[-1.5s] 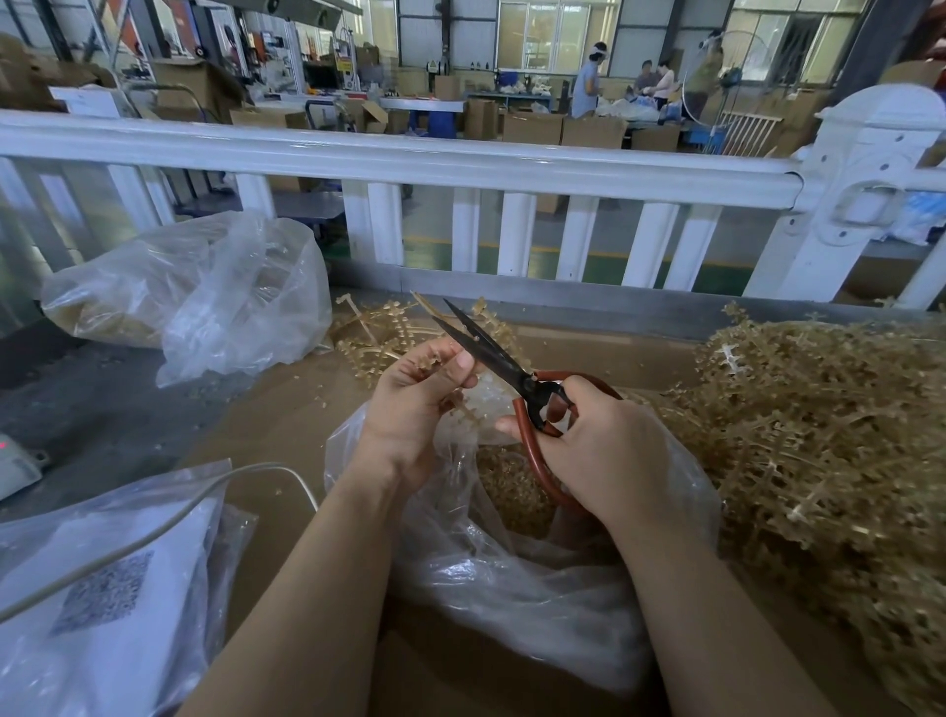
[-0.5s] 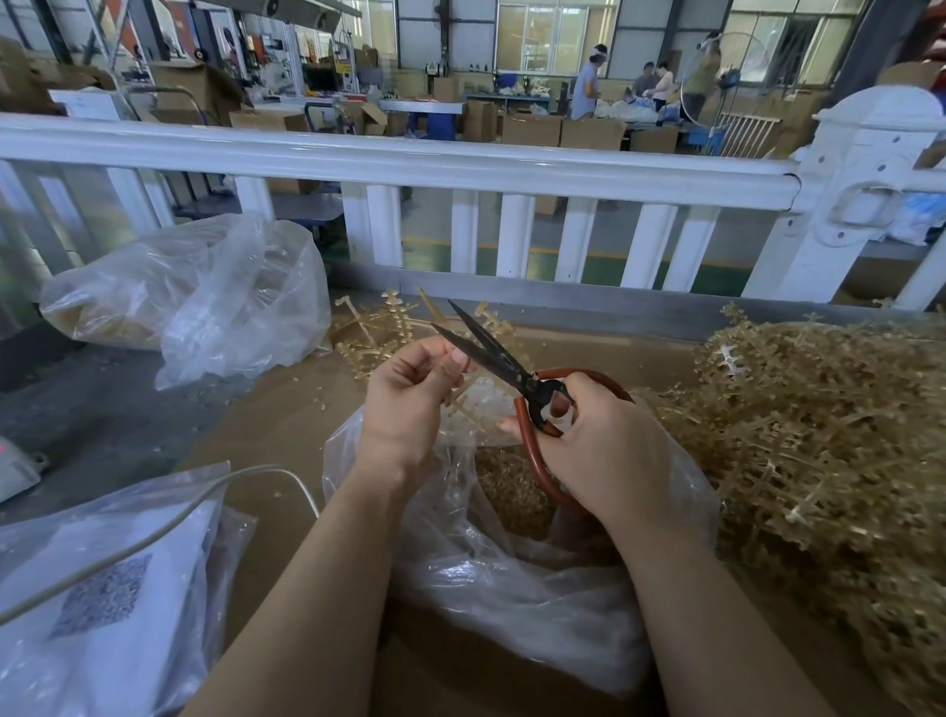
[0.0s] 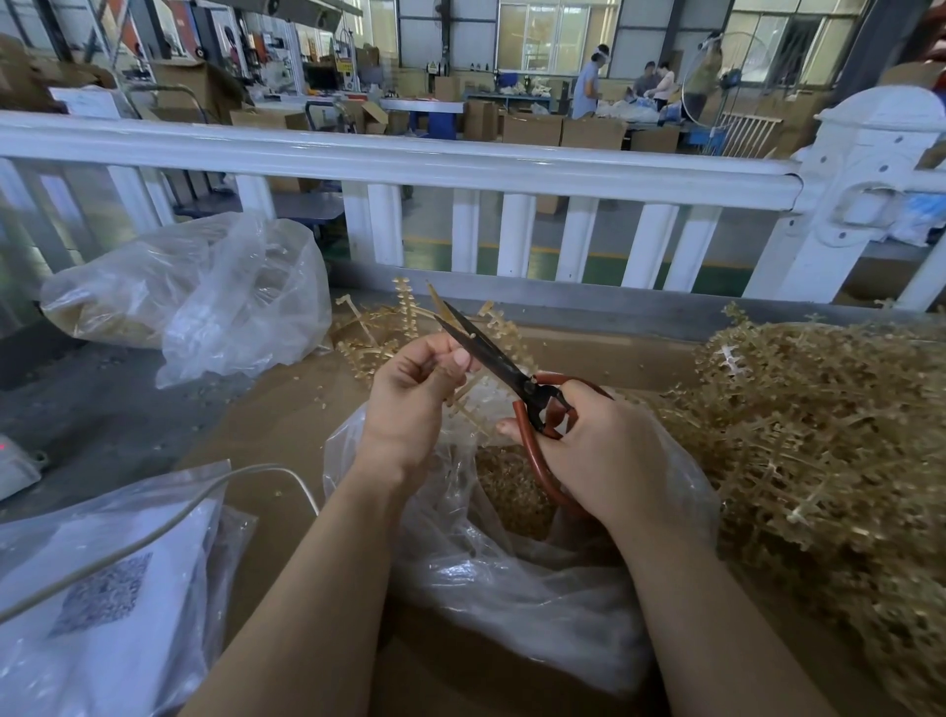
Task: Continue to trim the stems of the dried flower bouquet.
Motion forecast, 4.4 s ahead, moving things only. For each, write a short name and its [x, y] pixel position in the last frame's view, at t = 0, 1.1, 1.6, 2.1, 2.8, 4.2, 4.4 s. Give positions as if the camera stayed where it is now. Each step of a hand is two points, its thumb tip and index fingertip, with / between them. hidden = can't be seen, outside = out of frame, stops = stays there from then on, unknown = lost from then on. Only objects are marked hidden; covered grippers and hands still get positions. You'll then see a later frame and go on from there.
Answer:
red-handled scissors: [532, 393] [555, 374] [550, 373] [608, 348] [592, 352] [533, 391] [533, 390]
golden branched sprig: [455, 337] [458, 343] [473, 360] [534, 360] [508, 358] [453, 336] [450, 335]
left hand: [467, 357]/[473, 356] [462, 352]/[466, 357] [484, 370]/[490, 375] [499, 373]/[518, 381] [511, 383]/[516, 390] [476, 366]/[470, 361] [475, 365]/[474, 353]
right hand: [504, 415]/[541, 413] [526, 389]/[541, 402] [525, 398]/[530, 413] [566, 369]/[563, 379] [555, 374]/[557, 380] [498, 419]/[539, 400] [501, 419]/[542, 409]

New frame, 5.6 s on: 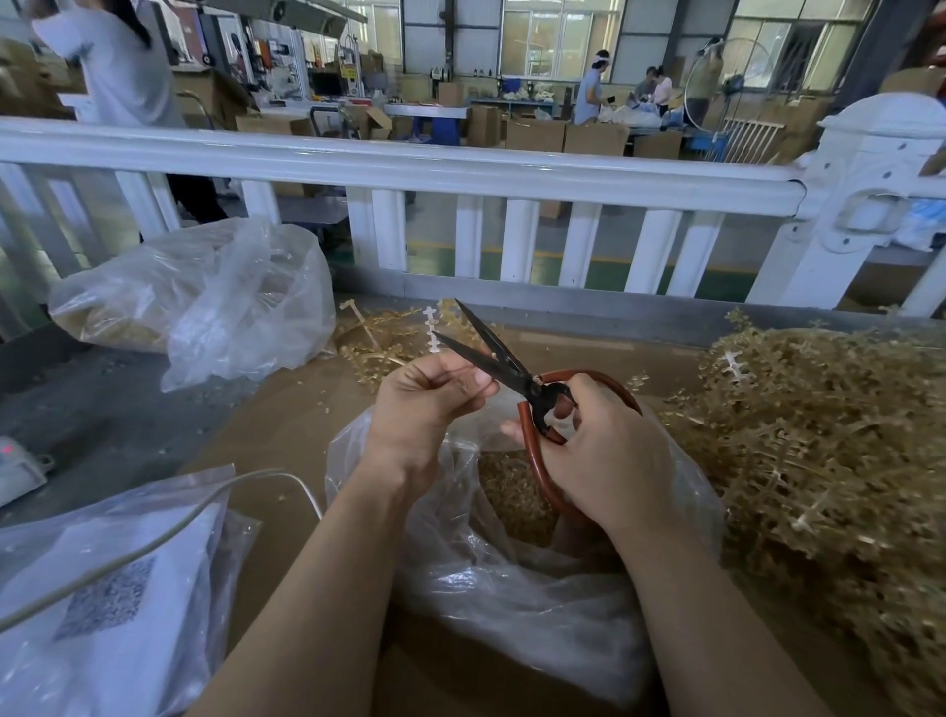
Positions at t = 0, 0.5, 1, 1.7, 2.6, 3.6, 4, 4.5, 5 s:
red-handled scissors: [537, 393] [535, 393] [543, 388] [554, 373] [533, 396] stops
golden branched sprig: [452, 340] [451, 339] [456, 347] [477, 361] [477, 350] stops
left hand: [489, 380]/[487, 381] [484, 379]/[483, 377] [491, 383]/[486, 371] [526, 415]/[522, 399] [469, 373]/[478, 374] [473, 366]/[477, 372] [472, 373]/[475, 379] [477, 364]/[489, 370] [476, 362]/[489, 371]
right hand: [504, 418]/[557, 414] [505, 414]/[551, 416] [509, 410]/[535, 415] [522, 400]/[526, 403] [500, 421]/[548, 399] [508, 418]/[553, 427] [506, 412]/[550, 410] [513, 411]/[564, 422] [506, 418]/[559, 426]

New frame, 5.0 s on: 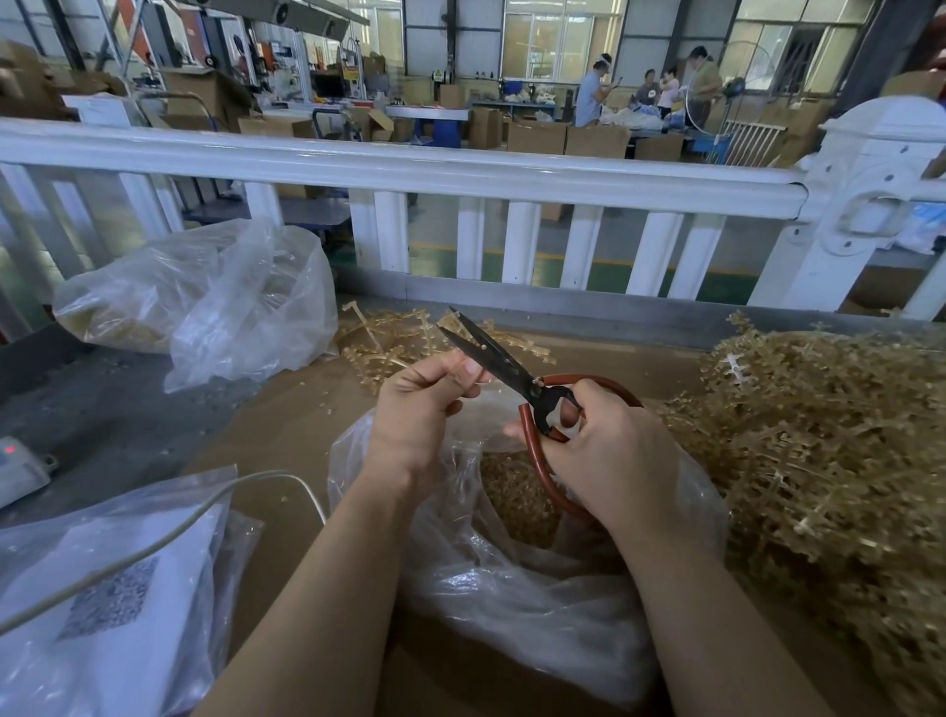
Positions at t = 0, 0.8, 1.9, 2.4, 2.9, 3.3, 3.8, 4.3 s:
red-handled scissors: [540, 395] [527, 412] [556, 378] [537, 397] stops
left hand: [479, 364]/[493, 373] [465, 375]/[472, 370] [497, 380]/[491, 384] [471, 374]/[466, 351] [477, 379]/[468, 349] [478, 379]/[467, 350] [479, 382]/[480, 366] [475, 379]/[474, 381]
right hand: [509, 421]/[562, 428] [511, 428]/[526, 440] [525, 398]/[546, 401] [500, 427]/[547, 405] [505, 427]/[550, 420] [507, 424]/[556, 427] [506, 422]/[553, 416] [505, 428]/[546, 417]

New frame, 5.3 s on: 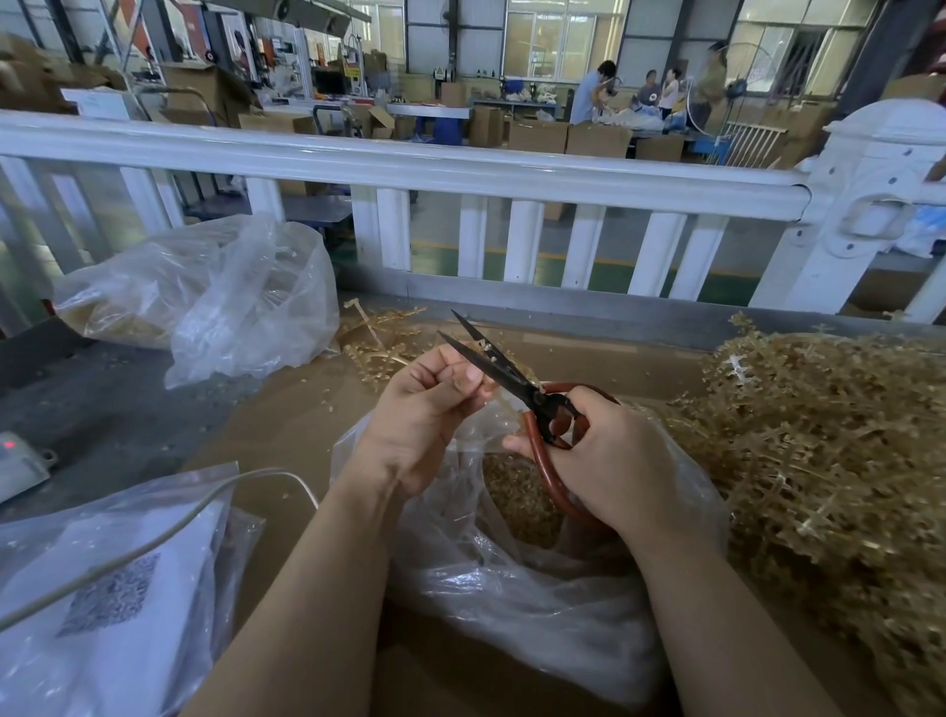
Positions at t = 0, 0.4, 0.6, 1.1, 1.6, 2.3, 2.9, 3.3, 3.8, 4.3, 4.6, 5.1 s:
red-handled scissors: [540, 401] [542, 400] [538, 402] [536, 406] [549, 391] [597, 375] [538, 399] [535, 402] [534, 404] [536, 402] [536, 400] [551, 390]
golden branched sprig: [488, 370] [484, 369] [482, 369] [483, 375] [487, 379] [496, 391] stops
left hand: [483, 380]/[474, 379] [475, 370]/[471, 356] [469, 372]/[468, 345] [465, 363]/[465, 352] [469, 359]/[470, 353] [459, 361]/[463, 360] [471, 368]/[484, 358] [471, 366]/[485, 360] [471, 362]/[482, 362] [471, 361]/[483, 363] [475, 367]/[491, 365] [471, 359]/[476, 354]
right hand: [505, 436]/[537, 415] [511, 431]/[547, 425] [512, 428]/[544, 409] [500, 443]/[534, 409] [513, 423]/[549, 404] [579, 393]/[587, 385] [507, 423]/[551, 417] [508, 426]/[546, 417] [504, 429]/[537, 422] [508, 429]/[544, 426] [512, 426]/[548, 431] [516, 419]/[543, 424]

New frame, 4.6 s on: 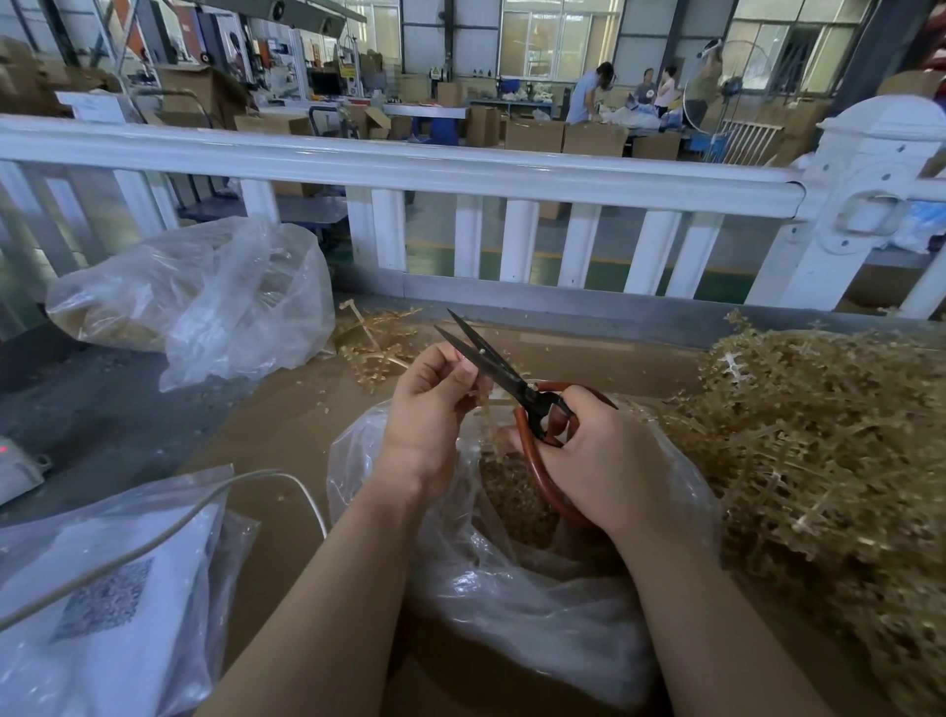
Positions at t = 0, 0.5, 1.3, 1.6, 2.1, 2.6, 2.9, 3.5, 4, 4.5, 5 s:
red-handled scissors: [532, 399] [547, 389] [570, 363] [587, 354] [630, 340] [577, 360] [563, 366] [556, 373] [534, 399] stops
golden branched sprig: [489, 387] [487, 391] [507, 405] [529, 396] [424, 312] [380, 343] [402, 347] [408, 357] [396, 360] stops
left hand: [470, 367]/[486, 364] [466, 359]/[471, 354] [482, 373]/[473, 369] [529, 424]/[518, 419] [443, 333]/[455, 315] [442, 334]/[457, 321] [469, 350]/[479, 346] [496, 372]/[492, 354] [476, 375]/[475, 361] stops
right hand: [508, 426]/[544, 430] [512, 419]/[539, 423] [532, 406]/[544, 392] [547, 400]/[555, 384] [575, 371]/[582, 379] [541, 388]/[552, 388] [527, 395]/[544, 397] [523, 397]/[543, 399] [504, 428]/[545, 409] [503, 431]/[544, 411] [503, 435]/[545, 423]

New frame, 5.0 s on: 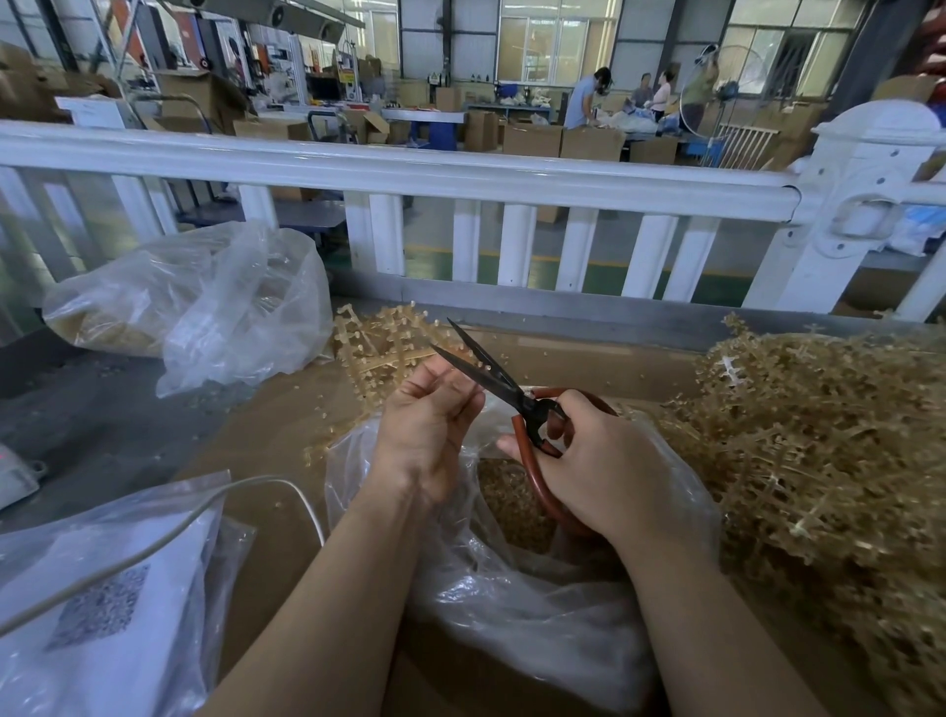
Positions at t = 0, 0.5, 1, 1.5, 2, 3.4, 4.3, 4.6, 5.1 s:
red-handled scissors: [531, 408] [529, 408] [530, 409] [532, 406] [532, 405] [533, 399] [531, 399] [532, 400] [549, 377]
golden branched sprig: [393, 361] [393, 355] [396, 357] [396, 356] [396, 356] [408, 357] [409, 356] [412, 353] [447, 362]
left hand: [473, 380]/[471, 367] [473, 377]/[471, 359] [472, 371]/[474, 362] [481, 375]/[483, 365] [477, 376]/[476, 365] [496, 397]/[496, 386] [495, 393]/[499, 380] [485, 383]/[482, 366] [521, 410]/[511, 392]
right hand: [500, 439]/[542, 427] [501, 437]/[543, 429] [498, 441]/[542, 436] [502, 438]/[542, 425] [501, 434]/[539, 422] [504, 431]/[543, 418] [504, 426]/[548, 433] [503, 433]/[537, 424] [518, 402]/[527, 406]

